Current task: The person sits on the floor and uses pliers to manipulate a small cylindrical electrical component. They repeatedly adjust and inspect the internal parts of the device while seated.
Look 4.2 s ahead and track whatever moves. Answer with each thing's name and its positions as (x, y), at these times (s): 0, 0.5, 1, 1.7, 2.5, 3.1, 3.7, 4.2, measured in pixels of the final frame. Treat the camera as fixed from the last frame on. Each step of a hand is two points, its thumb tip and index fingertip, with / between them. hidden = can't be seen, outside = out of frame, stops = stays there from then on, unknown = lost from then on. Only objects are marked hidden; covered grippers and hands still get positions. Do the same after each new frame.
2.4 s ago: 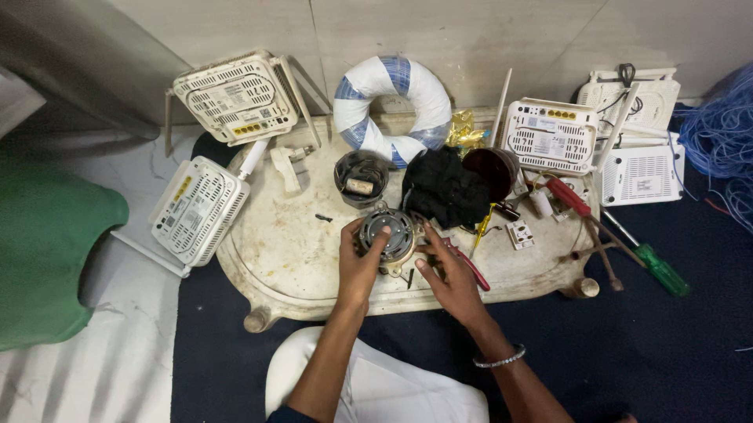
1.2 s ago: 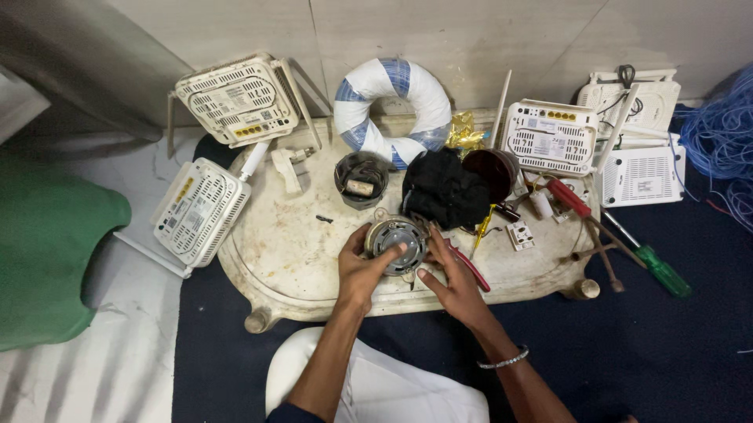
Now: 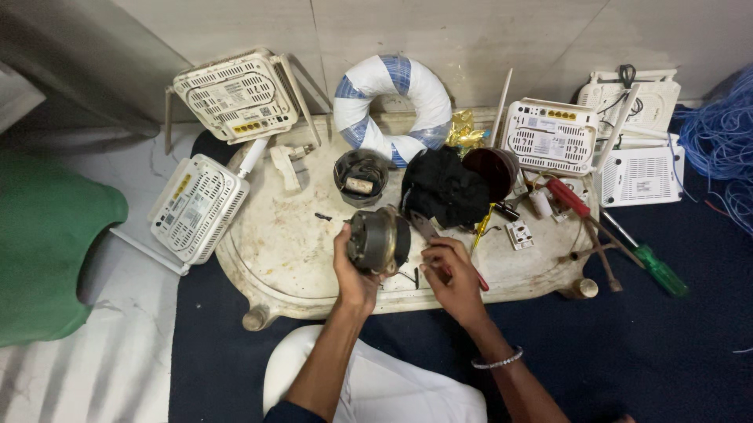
round metal electric motor: (379, 241) (370, 238) (364, 239) (365, 238) (375, 242) (381, 243) (388, 243) (390, 243)
left hand: (343, 225)/(378, 224) (330, 227)/(374, 224) (323, 234)/(351, 226) (329, 232)/(359, 227) (348, 229)/(367, 226) (359, 231)/(370, 228) (373, 231)/(374, 227) (379, 232)/(374, 228)
right hand: (423, 267)/(425, 253) (434, 253)/(433, 241) (402, 251)/(404, 226) (406, 249)/(400, 243) (408, 247)/(402, 225) (406, 258)/(401, 237) (413, 249)/(409, 239) (414, 251)/(408, 237)

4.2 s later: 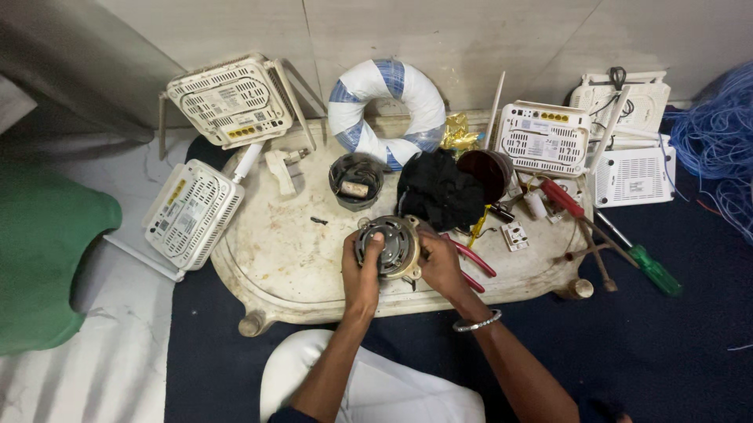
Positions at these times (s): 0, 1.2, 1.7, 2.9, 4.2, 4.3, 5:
left hand: (376, 236)/(371, 231) (385, 239)/(374, 232) (382, 234)/(372, 229) (393, 242)/(378, 230) (382, 248)/(369, 233) stops
right hand: (410, 253)/(405, 240) (410, 259)/(405, 257) (404, 258)/(401, 251) (407, 256)/(405, 252) (405, 263)/(404, 257) (406, 261)/(406, 257) (403, 259)/(402, 246)

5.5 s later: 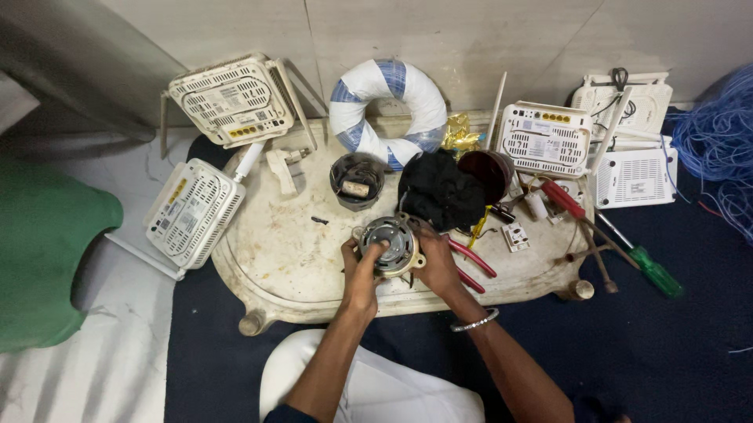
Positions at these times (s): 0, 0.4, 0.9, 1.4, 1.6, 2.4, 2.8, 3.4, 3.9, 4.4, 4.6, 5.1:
small dark cup of parts: (356, 181) (356, 181) (356, 181) (356, 181) (356, 181) (356, 181) (356, 181) (356, 181) (358, 180) (364, 190) (367, 196) (362, 198)
left hand: (382, 244)/(362, 236) (388, 242)/(368, 234) (392, 243)/(367, 235) (381, 234)/(367, 234) (381, 235)/(366, 232) (350, 229)/(356, 233) (324, 231)/(350, 230) (357, 229)/(356, 223) (361, 219)/(357, 203) (362, 228)/(355, 208) (359, 230)/(356, 217) (361, 234)/(361, 220)
right hand: (402, 264)/(403, 239) (408, 264)/(408, 227) (405, 289)/(405, 234) (416, 255)/(413, 235) (419, 253)/(415, 233) (425, 248)/(412, 240) stops

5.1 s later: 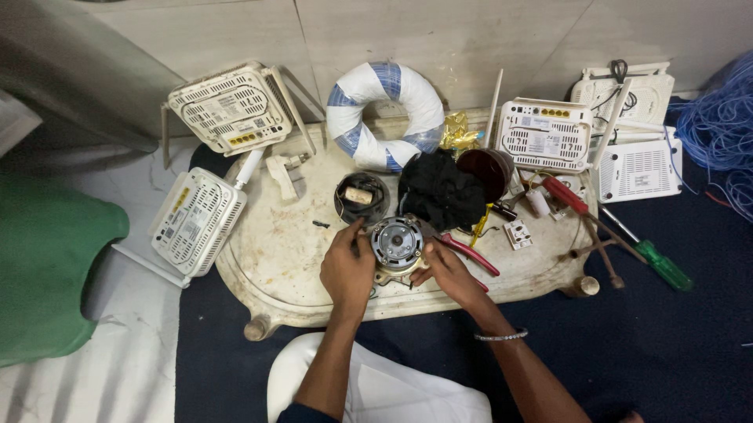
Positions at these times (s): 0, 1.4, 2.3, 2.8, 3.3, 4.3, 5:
left hand: (360, 235)/(361, 221) (359, 229)/(350, 216) (365, 226)/(360, 229) (368, 224)/(362, 227) (371, 223)/(365, 228) (364, 221)/(363, 234) (363, 220)/(363, 229)

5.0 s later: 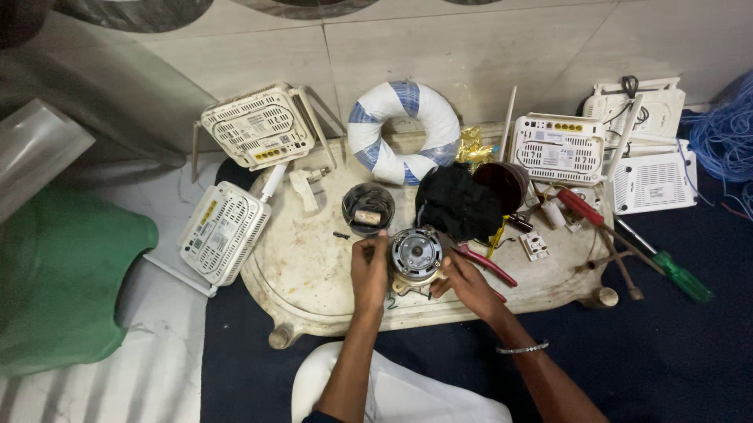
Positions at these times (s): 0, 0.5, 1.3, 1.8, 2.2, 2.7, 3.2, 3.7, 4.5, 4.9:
red-handled pliers: (474, 260) (474, 260) (474, 260) (474, 260) (474, 260) (455, 255) (455, 255) (459, 268) stops
yellow tester screwdriver: (497, 236) (497, 236) (497, 236) (497, 236) (497, 236) (497, 236) (497, 236) (499, 228) (500, 223) (521, 244)
left hand: (382, 233)/(381, 242) (401, 243)/(378, 242) (415, 256)/(401, 237) (427, 265)/(408, 237) (426, 264)/(408, 238) (432, 273)/(411, 241) (431, 268)/(409, 237) (427, 267)/(407, 238) stops
right hand: (444, 259)/(431, 255) (430, 287)/(428, 277) (456, 261)/(464, 248) (449, 251)/(464, 214) (450, 247)/(453, 231) (452, 267)/(467, 237) (453, 263)/(475, 243) (475, 254)/(488, 244) (476, 241)/(481, 233) (492, 243)/(494, 253)

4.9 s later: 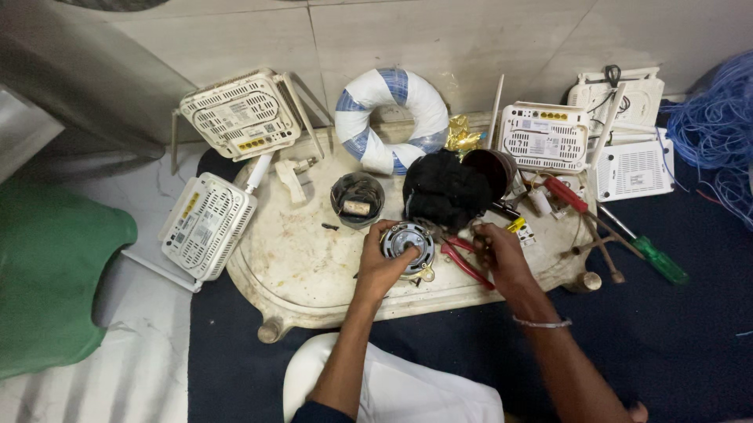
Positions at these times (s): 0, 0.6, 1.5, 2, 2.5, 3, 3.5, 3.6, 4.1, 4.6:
black cloth: (446, 190) (446, 190) (446, 193) (443, 191) (451, 180) (440, 175) (447, 177) (444, 179) (433, 193) (471, 185)
right hand: (481, 229)/(483, 239) (486, 237)/(482, 258) (450, 239)/(457, 208) (458, 220)/(457, 220) (474, 203)/(469, 192) (487, 194)/(478, 177) (476, 202)/(476, 179) (454, 211)/(465, 174) (445, 215)/(460, 215) (482, 188)/(469, 175)

